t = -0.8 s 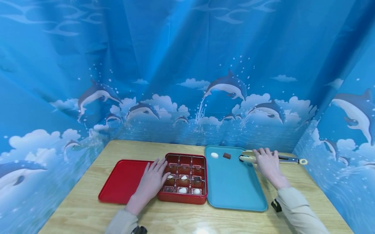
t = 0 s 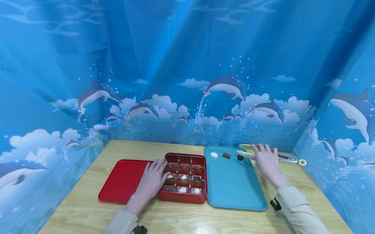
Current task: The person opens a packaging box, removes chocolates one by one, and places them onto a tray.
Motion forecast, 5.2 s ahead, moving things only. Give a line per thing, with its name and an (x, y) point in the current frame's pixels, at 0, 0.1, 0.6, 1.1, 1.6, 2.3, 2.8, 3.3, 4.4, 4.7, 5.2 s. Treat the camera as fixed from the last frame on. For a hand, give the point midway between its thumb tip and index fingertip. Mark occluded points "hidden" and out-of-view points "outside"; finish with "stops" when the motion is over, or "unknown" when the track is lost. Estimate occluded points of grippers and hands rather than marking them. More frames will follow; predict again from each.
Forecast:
cream and steel tongs: (272, 156) (271, 154) (243, 147) (213, 147) (194, 147) (183, 149) (184, 151) (187, 152) (214, 155) (233, 153) (248, 159)
oval white chocolate: (169, 176) (169, 176) (169, 176) (169, 176) (169, 176) hidden hidden hidden (180, 158) (200, 153) (217, 162)
right hand: (252, 150) (250, 148) (224, 144) (193, 150) (178, 158) (169, 166) (169, 167) (172, 164) (195, 154) (213, 150) (228, 157)

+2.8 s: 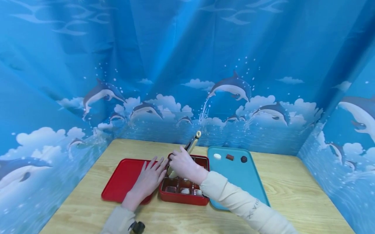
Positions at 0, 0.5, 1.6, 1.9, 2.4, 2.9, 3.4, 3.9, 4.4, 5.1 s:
cream and steel tongs: (187, 151) (190, 153) (218, 156) (237, 154) (252, 161) (249, 159) (242, 156) (219, 152) (206, 150) (199, 151)
oval white chocolate: hidden hidden (183, 159) (203, 154) (220, 163) (219, 166) stops
right hand: (172, 167) (175, 165) (199, 155) (217, 151) (232, 159) (230, 156) (221, 154) (200, 160) (190, 164) (187, 166)

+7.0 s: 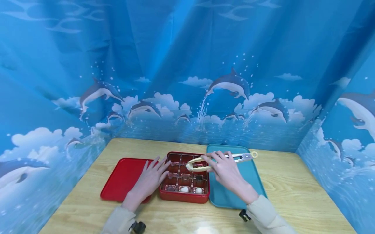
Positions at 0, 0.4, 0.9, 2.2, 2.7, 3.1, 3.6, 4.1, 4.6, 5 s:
cream and steel tongs: (223, 160) (247, 160) (266, 163) (246, 156) (227, 153) (216, 151) (210, 151) (218, 151) (226, 156) (230, 160)
heart-shaped white chocolate: (189, 166) (212, 160) (230, 162) hidden hidden hidden (232, 166) stops
right hand: (204, 163) (226, 159) (243, 161) (223, 156) (209, 164) (202, 166) (199, 168) (203, 164) (208, 165) (211, 165)

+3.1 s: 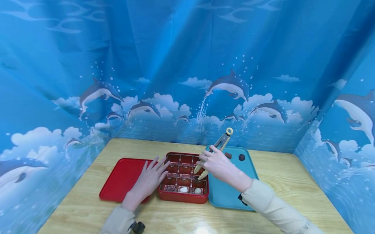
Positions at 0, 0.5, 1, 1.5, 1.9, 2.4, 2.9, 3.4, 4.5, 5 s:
cream and steel tongs: (216, 151) (209, 152) (217, 151) (226, 156) (229, 161) (236, 158) (268, 158) (285, 162) (269, 157) (241, 155)
oval dark chocolate: (199, 178) (197, 177) (196, 174) (196, 172) (197, 171) (202, 162) (229, 156) (247, 163) (245, 168) (245, 168)
right hand: (202, 166) (199, 168) (203, 165) (208, 165) (210, 165) (218, 160) (246, 156) (262, 161) (248, 156) (218, 156)

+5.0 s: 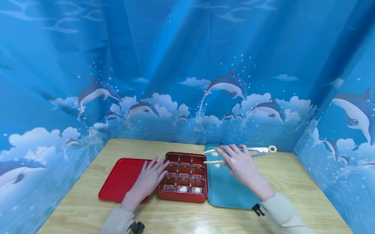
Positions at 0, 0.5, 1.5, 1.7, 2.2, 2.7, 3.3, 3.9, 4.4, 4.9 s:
cream and steel tongs: (240, 154) (210, 156) (181, 156) (178, 158) (176, 161) (182, 159) (204, 160) (225, 159) (251, 163) (252, 169)
rectangular brown chocolate: (169, 187) (169, 187) hidden hidden hidden hidden (169, 178) (191, 166) (216, 166) (219, 176)
right hand: (217, 155) (191, 165) (168, 174) (166, 177) (162, 180) (168, 178) (184, 172) (206, 163) (230, 164) (232, 172)

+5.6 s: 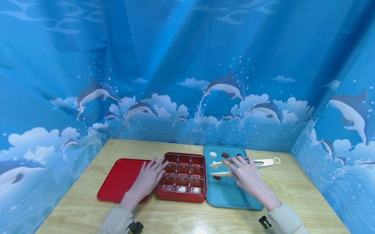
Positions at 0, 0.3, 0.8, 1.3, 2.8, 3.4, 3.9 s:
cream and steel tongs: (245, 165) (240, 162) (225, 159) (209, 157) (196, 159) (212, 165) (227, 166)
rounded white chocolate: (182, 189) (182, 189) (182, 189) (182, 189) (180, 187) (180, 181) (193, 170)
right hand: (224, 168) (218, 165) (205, 166) (190, 172) (183, 178) (193, 173) (209, 167)

